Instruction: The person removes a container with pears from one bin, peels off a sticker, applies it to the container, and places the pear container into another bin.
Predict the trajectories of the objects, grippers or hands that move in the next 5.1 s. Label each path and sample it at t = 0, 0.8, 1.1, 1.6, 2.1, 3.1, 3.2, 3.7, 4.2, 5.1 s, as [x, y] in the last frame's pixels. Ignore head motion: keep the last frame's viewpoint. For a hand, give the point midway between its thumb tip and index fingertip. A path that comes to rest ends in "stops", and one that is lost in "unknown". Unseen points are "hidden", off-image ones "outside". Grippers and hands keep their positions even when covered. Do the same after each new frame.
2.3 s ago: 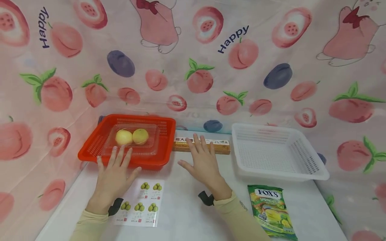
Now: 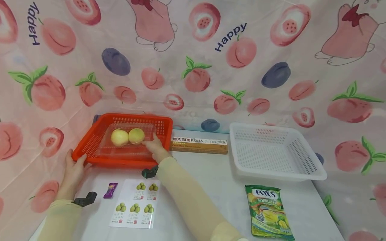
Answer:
clear plastic container with two pears: [127, 139] [125, 137] [124, 135] [123, 126] [146, 132] [200, 175] [202, 180] stops
left hand: [81, 150] [81, 150] [81, 150] [81, 150] [81, 150] [82, 150] [82, 150] [82, 150] [81, 151] [91, 168]
right hand: [150, 136] [149, 136] [149, 134] [154, 126] [181, 132] [232, 179] [234, 182] [230, 185] [229, 184] [191, 177]

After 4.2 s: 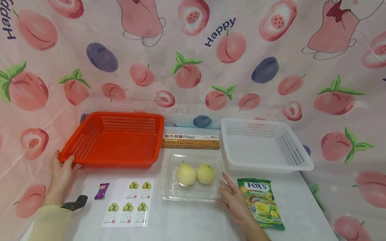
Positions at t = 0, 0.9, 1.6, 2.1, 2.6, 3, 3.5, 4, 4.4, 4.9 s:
white pear label sticker: [132, 190] [132, 190] [132, 190] [132, 190] [133, 187] [132, 187] [131, 187] [131, 184] [149, 169] [182, 160]
left hand: [67, 152] [79, 169] [113, 185] [118, 192] [120, 195] [121, 195] [125, 187] [127, 181] [145, 169] [177, 160]
right hand: [222, 179] [183, 174] [131, 184] [137, 185] [139, 186] [137, 185] [135, 183] [135, 179] [155, 167] [188, 156]

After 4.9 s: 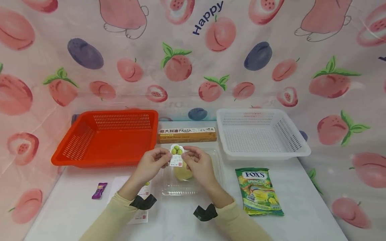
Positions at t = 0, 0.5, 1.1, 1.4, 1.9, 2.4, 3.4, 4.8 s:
white pear label sticker: [177, 155] [193, 160] [193, 164] stops
left hand: [173, 156] [189, 161] [188, 165] [192, 166] [192, 164] [169, 167] [165, 170] [164, 173]
right hand: [183, 151] [199, 157] [199, 160] [198, 160] [199, 156] [255, 145] [306, 149] [303, 147]

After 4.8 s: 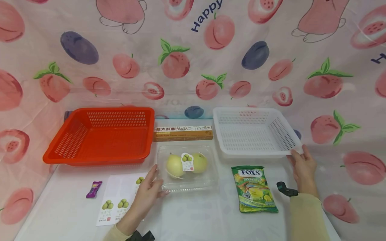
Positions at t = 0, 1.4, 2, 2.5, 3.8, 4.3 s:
clear plastic container with two pears: [186, 167] [218, 121] [243, 118] [254, 128] [252, 133] [252, 132]
white pear label sticker: [188, 162] [219, 115] [245, 106] [256, 117] [255, 126] [254, 126]
left hand: [161, 171] [191, 125] [219, 116] [234, 122] [233, 132] [236, 125]

